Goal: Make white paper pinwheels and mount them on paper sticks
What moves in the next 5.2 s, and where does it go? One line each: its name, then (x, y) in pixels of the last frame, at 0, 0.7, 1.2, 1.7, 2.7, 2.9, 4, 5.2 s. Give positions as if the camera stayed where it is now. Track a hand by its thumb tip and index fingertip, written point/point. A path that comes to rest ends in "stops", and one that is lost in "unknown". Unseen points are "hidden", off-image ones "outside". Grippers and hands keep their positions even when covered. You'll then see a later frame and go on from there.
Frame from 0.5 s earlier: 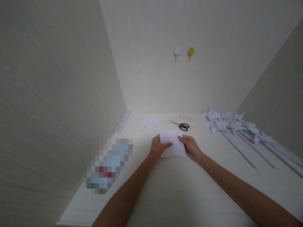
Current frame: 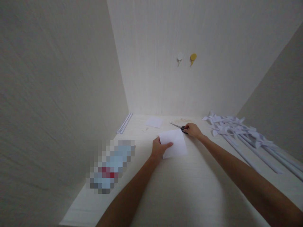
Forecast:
creased white paper square: (173, 144) (173, 141) (180, 136) (176, 133) stops
black-handled scissors: (182, 128) (195, 133) (198, 140) (204, 143) (201, 152) stops
left hand: (174, 144)/(169, 138) (173, 141)/(168, 137) (176, 140)/(176, 140) (172, 135)/(172, 141) stops
right hand: (184, 130)/(185, 130) (191, 141)/(190, 140) (187, 146)/(190, 148) (204, 153)/(199, 155) (202, 160)/(207, 165) (202, 161)/(207, 166) (201, 161)/(208, 166) (200, 162)/(211, 165)

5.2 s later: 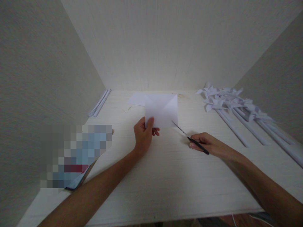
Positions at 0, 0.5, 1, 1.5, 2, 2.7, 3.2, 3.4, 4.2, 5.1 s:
creased white paper square: (161, 111) (161, 111) (163, 112) (167, 114) (167, 114) (166, 114) (167, 114) (169, 115) stops
left hand: (154, 117)/(154, 125) (154, 117)/(154, 124) (155, 117)/(155, 125) (160, 120)/(157, 127) (160, 120)/(157, 127) (160, 120)/(157, 127) (160, 120)/(157, 127) (162, 121)/(159, 128) stops

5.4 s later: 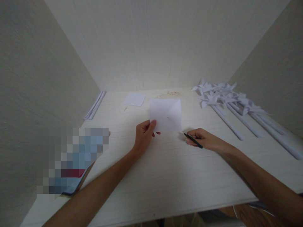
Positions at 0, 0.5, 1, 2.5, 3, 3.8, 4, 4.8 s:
creased white paper square: (165, 115) (165, 116) (165, 118) (145, 108) (148, 110) stops
black-handled scissors: (185, 134) (185, 134) (185, 134) (180, 137) stops
left hand: (156, 120)/(158, 130) (155, 121)/(154, 129) (162, 130)/(159, 131) (152, 118)/(156, 127) (155, 119)/(157, 131) stops
right hand: (184, 142)/(195, 144) (184, 142)/(196, 144) (185, 144)/(195, 144) (180, 146)/(190, 147) stops

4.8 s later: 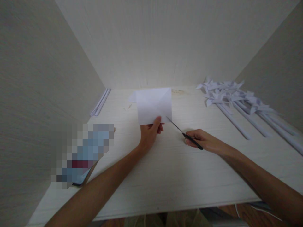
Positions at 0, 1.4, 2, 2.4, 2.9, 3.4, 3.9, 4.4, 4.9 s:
creased white paper square: (154, 107) (154, 107) (158, 108) (158, 109) (158, 110) (159, 108) (160, 109) stops
left hand: (160, 116)/(162, 127) (162, 117)/(165, 126) (165, 119)/(167, 130) (165, 120)/(166, 131) (165, 120)/(166, 130) (156, 115)/(155, 120) (160, 116)/(159, 124) stops

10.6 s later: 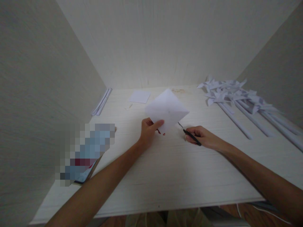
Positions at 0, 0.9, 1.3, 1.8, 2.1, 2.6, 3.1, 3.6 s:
creased white paper square: (167, 112) (165, 113) (170, 114) (152, 105) (150, 105) (152, 106) (154, 106) (155, 106)
left hand: (164, 121)/(163, 125) (158, 116)/(159, 126) (165, 120)/(164, 130) (152, 113)/(155, 123) (151, 113)/(153, 121) (151, 113)/(154, 122) (153, 114)/(155, 123) (154, 114)/(156, 123)

